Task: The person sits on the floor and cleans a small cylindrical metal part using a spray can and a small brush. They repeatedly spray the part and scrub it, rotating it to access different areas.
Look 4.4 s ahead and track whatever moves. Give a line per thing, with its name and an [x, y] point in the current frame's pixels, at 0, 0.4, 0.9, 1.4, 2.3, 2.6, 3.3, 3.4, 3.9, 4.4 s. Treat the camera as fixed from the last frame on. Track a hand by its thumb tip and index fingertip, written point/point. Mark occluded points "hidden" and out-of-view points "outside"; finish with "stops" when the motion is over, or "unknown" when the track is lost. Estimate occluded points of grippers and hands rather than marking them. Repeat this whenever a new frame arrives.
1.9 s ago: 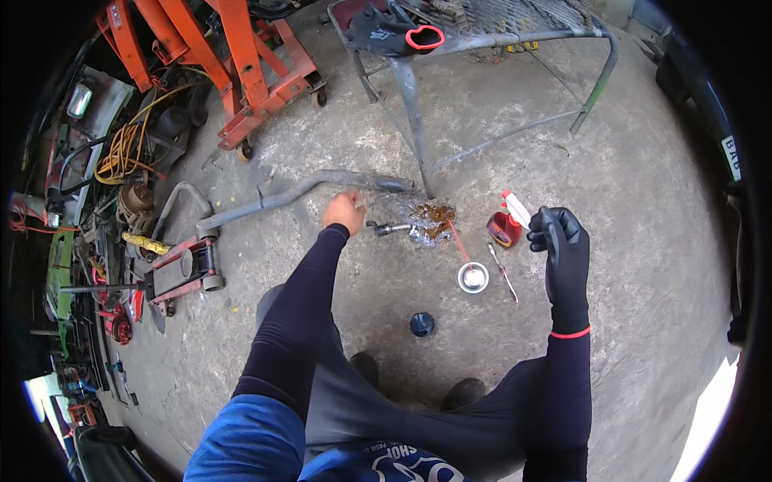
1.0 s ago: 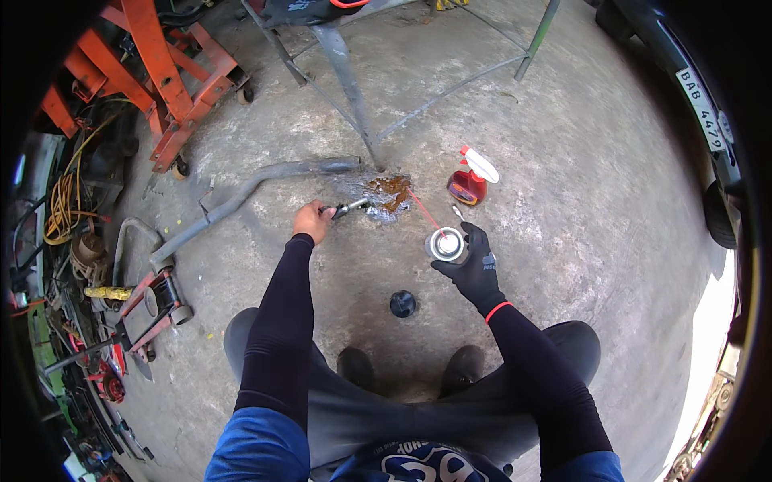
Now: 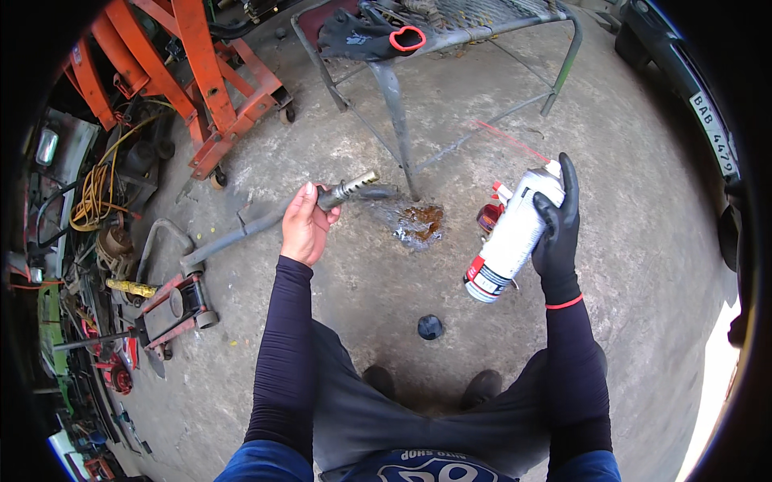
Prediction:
cylindrical metal solenoid valve: [341, 192] [335, 204] [342, 206] [344, 208] [345, 206] [358, 208] [379, 213] [380, 211] [388, 208] [390, 208]
white aerosol can with red straw: [513, 236] [535, 233] [491, 258] [483, 262] [478, 263] [478, 261] [456, 261] [456, 263] [458, 250] [459, 256]
left hand: [307, 185]/[324, 188] [307, 188]/[328, 193] [312, 188]/[332, 197] [315, 187]/[335, 196] [318, 185]/[335, 196] [330, 187]/[341, 198] [366, 193]/[367, 206] [366, 194]/[368, 207] [370, 192]/[373, 207] [379, 196]/[378, 202]
right hand: [540, 201]/[563, 159] [561, 196]/[568, 157] [481, 251]/[495, 182] [474, 263]/[482, 188] [473, 264]/[474, 192] [470, 240]/[476, 182] [455, 237]/[470, 199] [456, 237]/[472, 201] [456, 242]/[470, 206] [455, 242]/[470, 208]

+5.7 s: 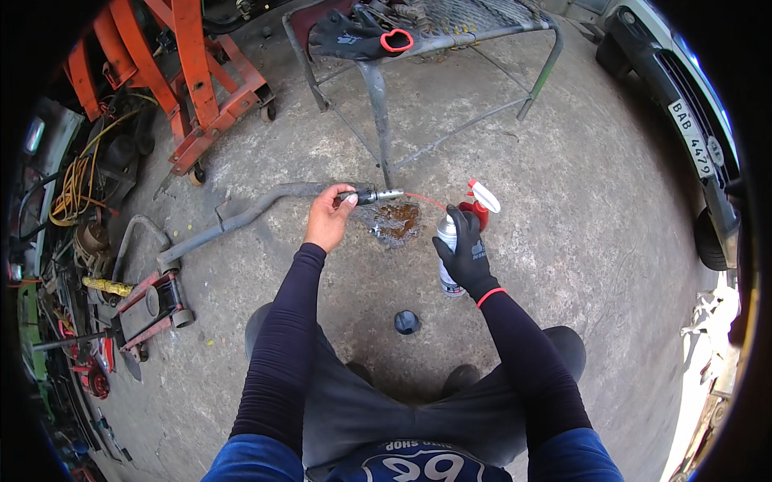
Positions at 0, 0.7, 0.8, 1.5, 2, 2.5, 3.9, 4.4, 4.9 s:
white aerosol can with red straw: [449, 254] [449, 256] [449, 255] [451, 256] [450, 254] [451, 254] [424, 248] stops
left hand: [354, 198]/[354, 192] [353, 198]/[353, 191] [354, 197]/[353, 190] [355, 197]/[355, 191] [355, 197]/[355, 191] [349, 191]/[351, 192] [341, 188]/[342, 206] stops
right hand: [437, 242]/[451, 207] [437, 245]/[448, 209] [437, 244]/[449, 208] [440, 242]/[451, 207] [439, 240]/[451, 207] [440, 239]/[454, 204] [414, 253]/[418, 217] stops

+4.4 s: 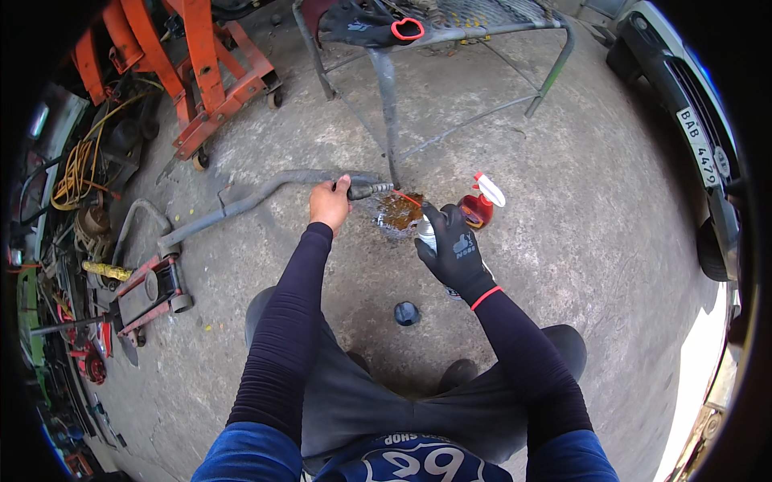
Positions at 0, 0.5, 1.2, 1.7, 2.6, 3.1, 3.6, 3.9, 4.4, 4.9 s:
cylindrical metal solenoid valve: [364, 190] [365, 193] [364, 194] [367, 196] [366, 192] [338, 176] [350, 181] [355, 184] [357, 186] [368, 194]
white aerosol can with red straw: [429, 239] [429, 237] [421, 241] [421, 237] [421, 239] [456, 215] [423, 227] [422, 227] [422, 229] [435, 248]
left hand: [346, 175]/[346, 194] [349, 177]/[346, 196] [351, 178]/[346, 196] [355, 180]/[350, 197] [349, 178]/[348, 194] [318, 169]/[323, 178] [331, 172]/[329, 186] [335, 174]/[333, 189] [338, 175]/[335, 191] [352, 181]/[352, 198]
right hand: [419, 245]/[424, 207] [417, 244]/[423, 205] [412, 250]/[416, 209] [414, 247]/[420, 209] [418, 244]/[422, 202] [446, 220]/[458, 177] [416, 235]/[421, 193] [415, 235]/[421, 195] [415, 237]/[421, 196] [421, 240]/[427, 204]

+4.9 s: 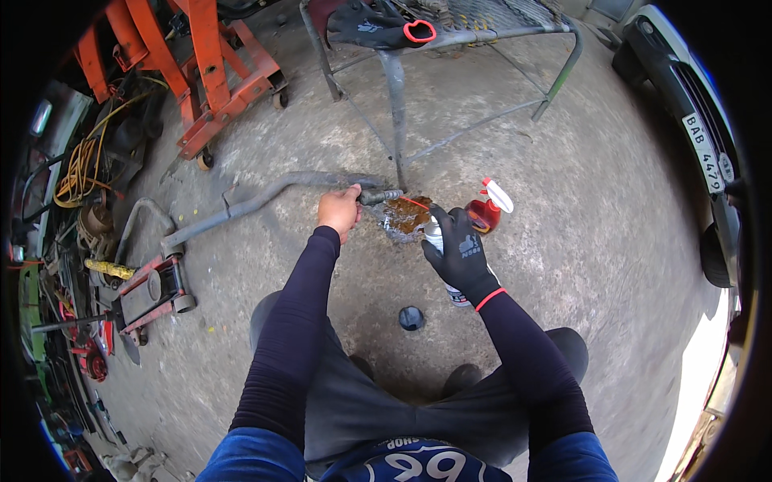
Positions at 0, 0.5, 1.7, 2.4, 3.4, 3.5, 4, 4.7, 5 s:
cylindrical metal solenoid valve: [375, 198] [373, 199] [373, 199] [376, 198] [370, 196] [371, 196] [371, 196] [345, 180] [347, 179]
white aerosol can with red straw: [442, 253] [439, 255] [444, 257] [441, 256] [444, 254] [444, 255] [444, 257] [463, 246] [462, 246]
left hand: [359, 184]/[358, 201] [360, 186]/[360, 202] [358, 188]/[357, 206] [361, 187]/[358, 205] [353, 184]/[353, 203] [355, 183]/[353, 203] [357, 183]/[355, 202] [321, 173]/[324, 187] [325, 172]/[326, 186]
right hand: [428, 245]/[435, 208] [428, 248]/[433, 211] [430, 245]/[437, 208] [425, 249]/[431, 211] [428, 246]/[436, 208] [429, 247]/[436, 209] [427, 248]/[434, 210] [447, 231]/[464, 187] [447, 232]/[465, 188]

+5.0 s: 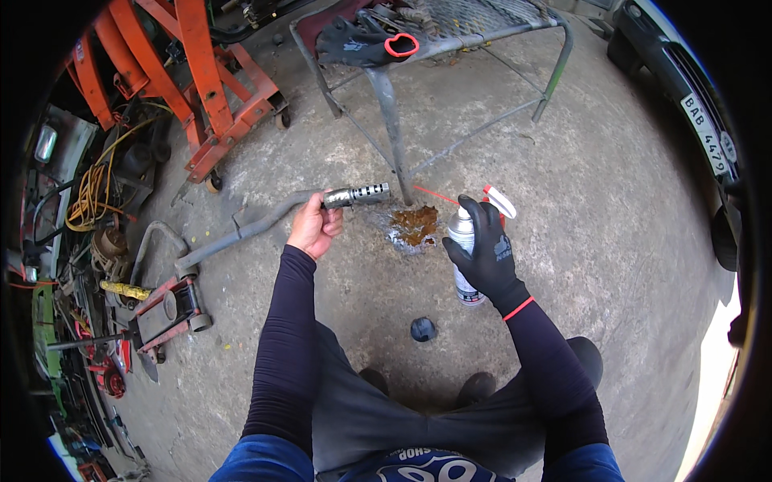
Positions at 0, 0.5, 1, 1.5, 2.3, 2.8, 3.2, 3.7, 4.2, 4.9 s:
cylindrical metal solenoid valve: [350, 196] [365, 197] [388, 219] [373, 205] [333, 165] [338, 160] [324, 169] [345, 189] [346, 196] [331, 230]
white aerosol can with red straw: [464, 257] [461, 272] [467, 302] [476, 297] stops
small toothbrush: hidden hidden [491, 265] [491, 265] [491, 265] [491, 265] [491, 265] [481, 260] [455, 223] [436, 233]
left hand: [327, 191]/[329, 204] [360, 194]/[350, 190] [383, 202]/[370, 203] [351, 197]/[356, 198] [294, 132]/[322, 143] [298, 124]/[324, 134] [280, 133]/[303, 144] [332, 167]/[318, 177] [334, 184]/[322, 186] [320, 222]/[308, 223]
right hand: [450, 244]/[464, 198] [461, 281]/[474, 239] [465, 317]/[490, 281] [486, 271]/[506, 245] [507, 236]/[513, 212] [507, 241]/[516, 216] [501, 241]/[506, 225] [485, 273]/[488, 269] [464, 237]/[467, 236] [444, 237]/[443, 235]

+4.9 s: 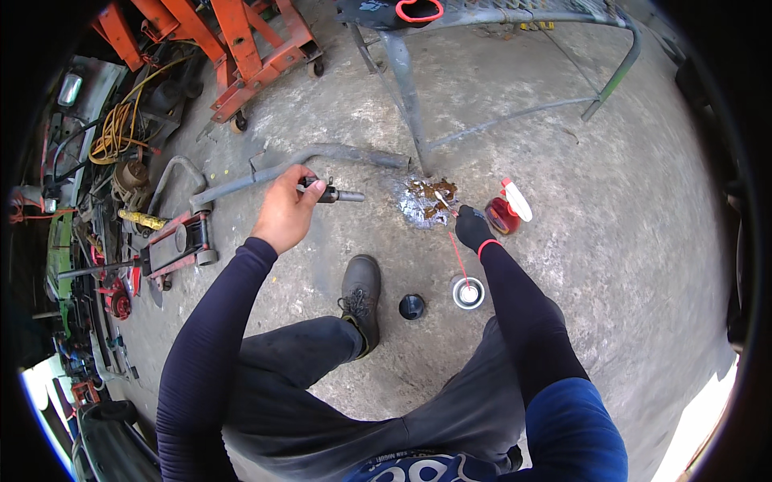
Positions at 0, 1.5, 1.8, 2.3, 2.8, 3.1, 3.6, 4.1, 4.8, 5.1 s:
cylindrical metal solenoid valve: [330, 194] [386, 191] [391, 180] [393, 185] [382, 178] [404, 180] [397, 167] [408, 152] [415, 155] [415, 155]
small toothbrush: [451, 211] [469, 198] [474, 194] [459, 212] [499, 285] stops
red trigger spray bottle: [505, 211] [505, 211] [505, 211] [505, 211] [505, 211] [502, 208] [502, 215] [472, 213] [476, 209] [470, 207]
left hand: [319, 184]/[309, 183] [362, 175]/[368, 182] [366, 167]/[369, 179] [368, 169]/[371, 183] [385, 153]/[357, 165] [403, 159]/[380, 178] [404, 147]/[381, 157] [406, 128]/[385, 143] [412, 132]/[393, 145] [414, 134]/[394, 146]
right hand: [459, 216]/[460, 214] [465, 198]/[464, 221] [473, 197]/[475, 218] [462, 218]/[471, 230] [495, 213]/[520, 182] [488, 195]/[499, 173] [479, 204]/[488, 188] [458, 216]/[461, 198] [461, 210]/[465, 194] [457, 209]/[461, 192]

